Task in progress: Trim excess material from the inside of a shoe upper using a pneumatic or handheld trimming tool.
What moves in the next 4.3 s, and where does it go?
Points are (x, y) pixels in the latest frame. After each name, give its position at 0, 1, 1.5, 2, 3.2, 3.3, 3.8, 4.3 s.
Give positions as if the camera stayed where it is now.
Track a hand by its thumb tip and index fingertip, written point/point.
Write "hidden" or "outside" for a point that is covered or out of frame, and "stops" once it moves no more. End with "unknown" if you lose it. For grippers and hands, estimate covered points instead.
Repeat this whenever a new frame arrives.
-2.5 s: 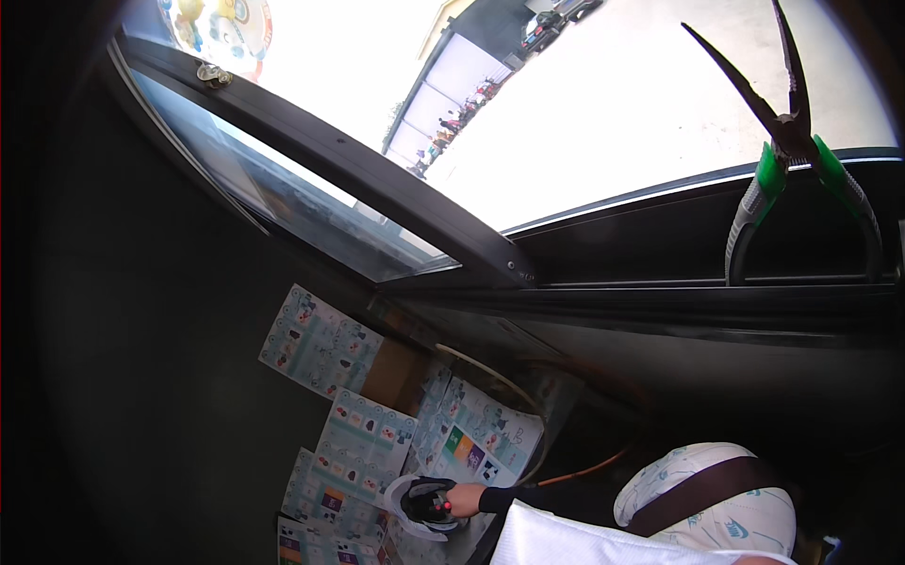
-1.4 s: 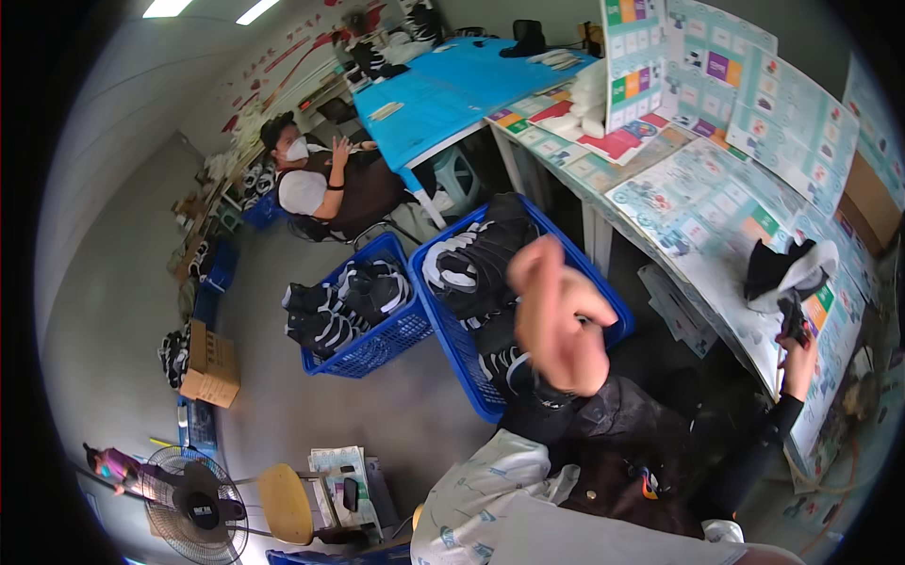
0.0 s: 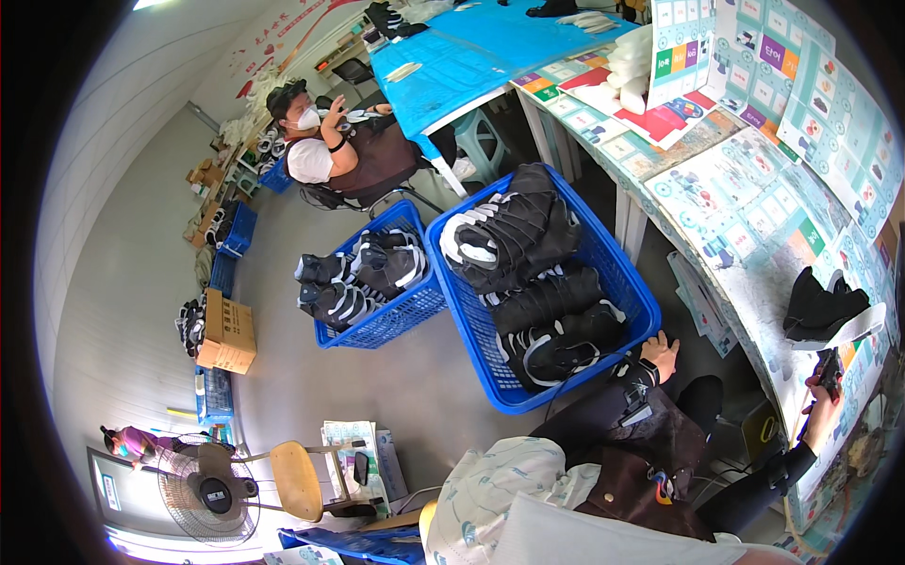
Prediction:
black pneumatic gun with red knobs: (827, 371) (819, 370) (826, 381) (829, 365) (827, 369) (834, 373) (834, 375) (816, 357)
left hand: (670, 368)/(674, 335) (661, 270)/(661, 263) (693, 308)/(693, 308) (756, 332)/(763, 321) (826, 339)/(825, 330) unknown

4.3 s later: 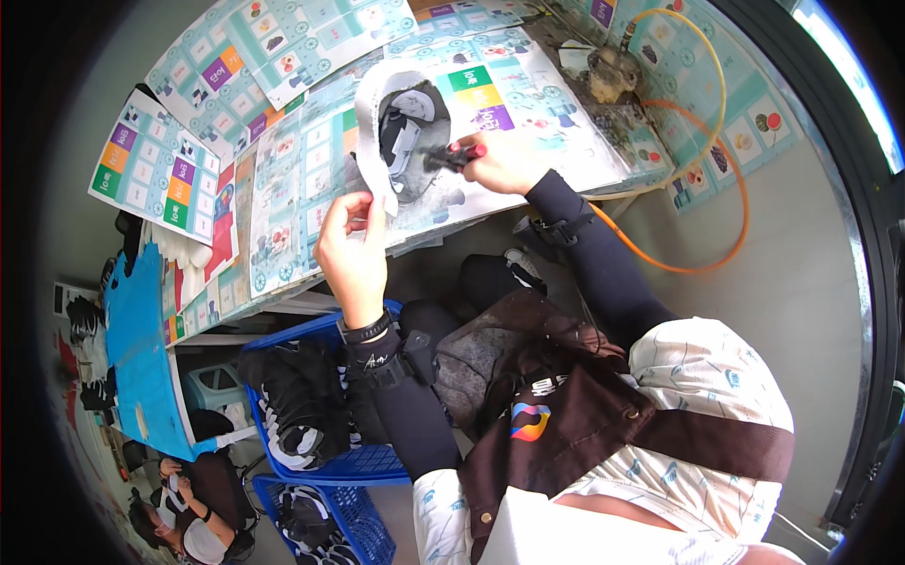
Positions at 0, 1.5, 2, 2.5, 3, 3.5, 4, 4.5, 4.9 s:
black pneumatic gun with red knobs: (454, 157) (451, 157) (450, 155) (474, 140) (480, 143) (503, 147) (545, 120) (514, 152) (514, 152)
black shoe upper with white lining: (402, 136) (403, 135) (402, 137) (415, 114) (416, 113) (360, 135) (246, 200) (319, 406) (169, 419)
left hand: (379, 195)/(370, 195) (385, 195)/(377, 194) (385, 198)/(377, 197) (408, 150)/(399, 150) (411, 153)/(403, 152) (382, 188)/(367, 191) (231, 203)/(219, 197) (363, 437)/(361, 419) (205, 434)/(200, 421)
right hand: (467, 169)/(457, 149) (464, 171)/(467, 167) (467, 167)/(471, 165) (483, 138)/(481, 136) (492, 141)/(486, 140) (512, 161)/(499, 139) (551, 125)/(549, 106) (479, 214)/(463, 196) (474, 235)/(455, 222)

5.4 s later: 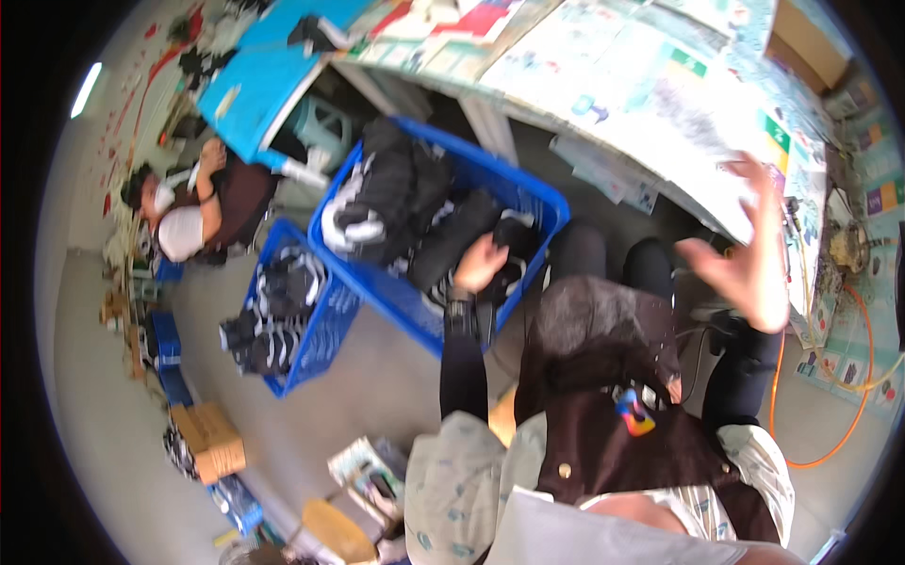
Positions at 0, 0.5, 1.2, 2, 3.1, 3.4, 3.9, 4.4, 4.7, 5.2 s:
black shoe upper with white lining: hidden hidden (477, 290) (446, 275) (396, 198) (259, 49) (306, 37) stops
black shoe upper with white lining: hidden hidden hidden (495, 287) (495, 287) (495, 287) (495, 287) (495, 287) (495, 290) (482, 253)
left hand: (500, 252)/(494, 240) (487, 304)/(479, 302) (475, 263)/(462, 265) (444, 281)/(429, 280) (343, 170)/(341, 171) (300, 23)/(296, 24) (463, 220)/(470, 202) (476, 265)/(469, 260) (497, 279)/(490, 273) (456, 217)/(465, 202)
right hand: (691, 240)/(723, 172) (660, 304)/(664, 284) (642, 283)/(643, 267) (632, 266)/(629, 234) (654, 218)/(656, 181) (655, 233)/(674, 168) (731, 224)/(707, 206) (693, 310)/(687, 215) (639, 293)/(636, 267) (581, 240)/(571, 183)

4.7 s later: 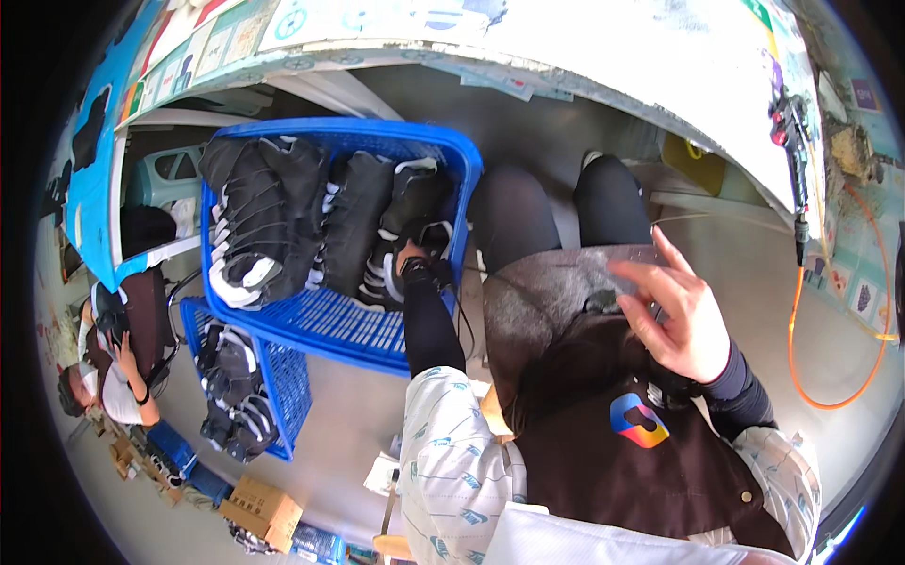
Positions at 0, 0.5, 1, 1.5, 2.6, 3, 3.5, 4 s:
black pneumatic gun with red knobs: (789, 127) (789, 127) (789, 127) (789, 127) (789, 127) (789, 127) (789, 127) (758, 94)
black shoe upper with white lining: (424, 251) (382, 277) (548, 282) (551, 287) (715, 228) (795, 169) (856, 118) hidden
left hand: (420, 240)/(410, 236) (326, 250)/(327, 220) (488, 278)/(479, 233) (478, 261)/(476, 256) (736, 213)/outside unknown
right hand: (633, 297)/(620, 258) (526, 280)/(476, 226) (576, 240)/(570, 209) (582, 233)/(580, 233) (782, 127)/(767, 97) (777, 117)/(774, 94) (793, 101)/(792, 83) (760, 112)/(769, 111)

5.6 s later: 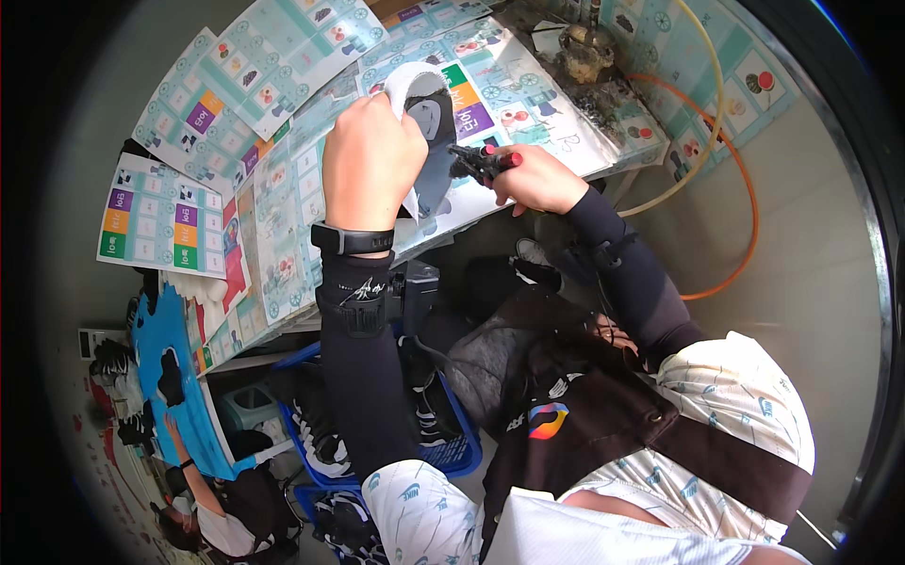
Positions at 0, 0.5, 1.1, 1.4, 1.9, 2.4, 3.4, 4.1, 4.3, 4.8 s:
black pneumatic gun with red knobs: (484, 162) (481, 172) (477, 163) (472, 163) (469, 162) (457, 173) (464, 182) (476, 177) (471, 190) (474, 192)
black shoe upper with white lining: (420, 137) (427, 142) (424, 158) (420, 165) (416, 173) (407, 184) stops
left hand: (399, 110)/(388, 113) (415, 110)/(393, 121) (421, 131)/(387, 147) (417, 140)/(384, 158) (403, 157)/(378, 160) (387, 173)/(376, 178) (382, 183)/(371, 185) (389, 182)/(378, 181) stops
right hand: (498, 185)/(498, 185) (501, 184)/(502, 189) (493, 179)/(484, 167) (488, 177)/(481, 165) (483, 168)/(483, 175) (474, 185)/(461, 167) (478, 197)/(467, 176) (491, 192)/(477, 175) (489, 202)/(475, 187) (494, 201)/(483, 196)

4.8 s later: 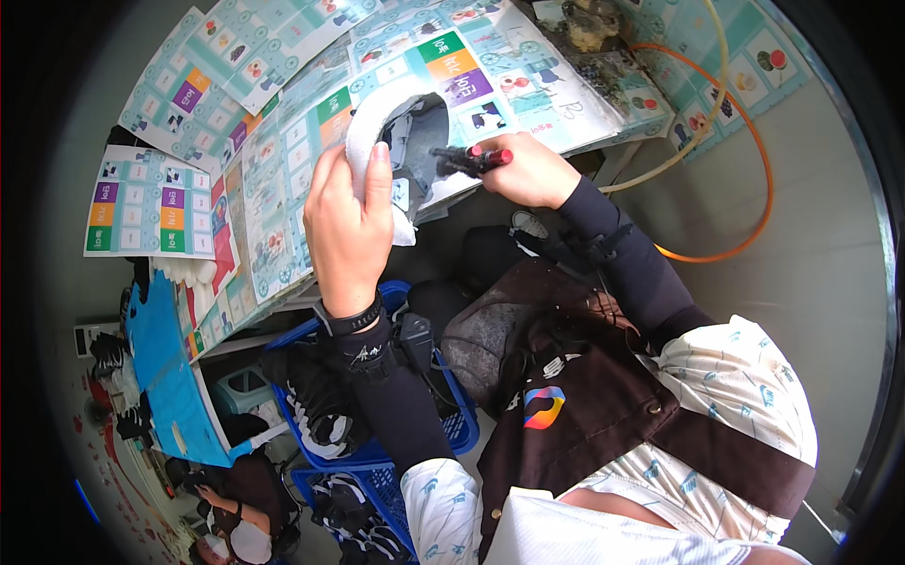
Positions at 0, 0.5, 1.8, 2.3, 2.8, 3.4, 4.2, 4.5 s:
black pneumatic gun with red knobs: (471, 161) (481, 148) (465, 153) (460, 148) (452, 140) (457, 141) (475, 134) (466, 133)
left hand: (382, 146)/(369, 144) (383, 147)/(368, 144) (372, 151)/(356, 148) (371, 153)/(352, 159) (370, 147)/(349, 149) (371, 146)/(352, 159) (383, 135)/(367, 142) (385, 121)/(367, 130)
right hand: (493, 170)/(480, 165) (494, 161)/(486, 154) (488, 169)/(478, 159) (487, 163)/(481, 159) (483, 157)/(477, 153) (487, 160)/(481, 154) (487, 145)/(485, 142) (480, 143)/(477, 140)

